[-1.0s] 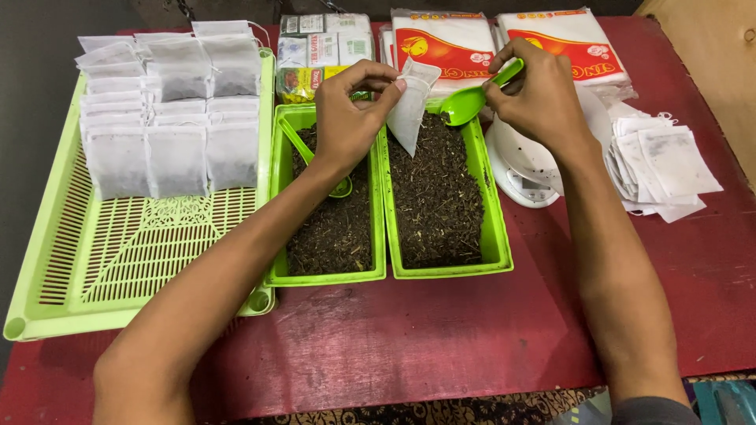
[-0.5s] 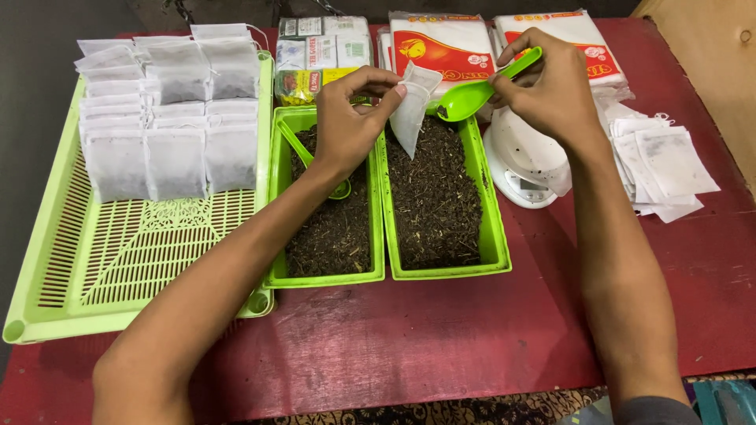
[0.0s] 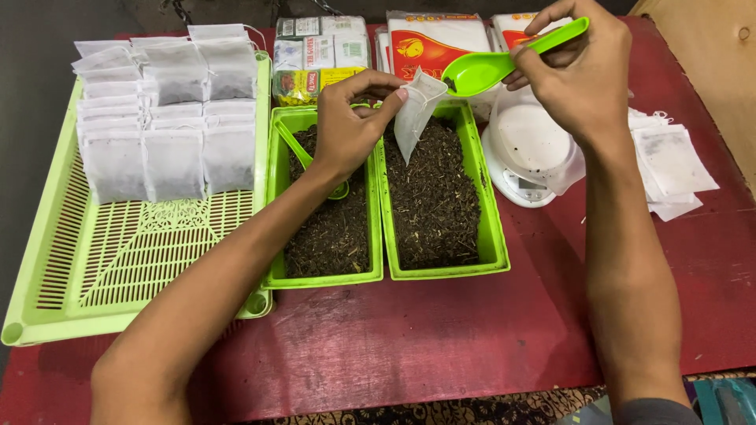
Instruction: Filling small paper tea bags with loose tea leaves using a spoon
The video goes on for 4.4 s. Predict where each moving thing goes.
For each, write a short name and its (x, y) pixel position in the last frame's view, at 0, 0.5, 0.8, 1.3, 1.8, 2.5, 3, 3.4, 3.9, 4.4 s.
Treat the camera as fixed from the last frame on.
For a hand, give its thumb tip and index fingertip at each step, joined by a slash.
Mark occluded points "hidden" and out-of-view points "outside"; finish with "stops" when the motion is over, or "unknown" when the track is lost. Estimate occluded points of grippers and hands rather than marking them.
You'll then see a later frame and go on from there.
white paper tea bag: (415, 112) (416, 119) (415, 122) (415, 122) (415, 123) (410, 106) (403, 102) (405, 103) stops
large green plastic spoon: (501, 65) (494, 65) (485, 64) (482, 60) (482, 61) (459, 138) (448, 142) (450, 135) (452, 139) (478, 110)
left hand: (404, 91)/(407, 86) (409, 101)/(409, 91) (409, 100)/(409, 91) (408, 101)/(409, 90) (410, 99)/(411, 91) (398, 85)/(401, 80) (391, 76)/(392, 73) (390, 80)/(393, 76) (395, 86)/(396, 80) (404, 90)/(399, 85)
right hand: (518, 49)/(530, 35) (512, 49)/(525, 34) (500, 50)/(514, 39) (497, 48)/(507, 44) (498, 50)/(503, 47) (462, 134)/(457, 119) (446, 138)/(448, 125) (449, 129)/(451, 116) (456, 130)/(460, 127) (485, 96)/(493, 93)

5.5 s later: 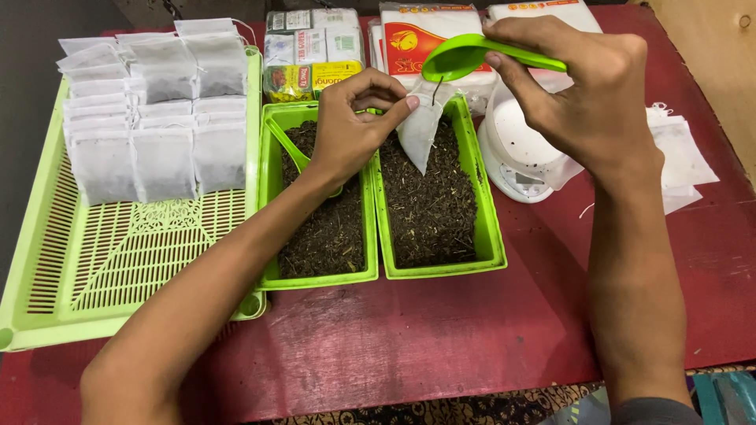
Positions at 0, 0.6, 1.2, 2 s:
white paper tea bag: (422, 124) (415, 114) (406, 109) (405, 110)
large green plastic spoon: (482, 50) (501, 52) (481, 201) (457, 154)
left hand: (417, 103)/(408, 96) (405, 92)/(403, 84) (398, 84)/(399, 81) (398, 84)/(399, 82)
right hand: (486, 52)/(492, 32) (521, 38)/(514, 23) (465, 195)/(463, 192) (446, 149)/(453, 137)

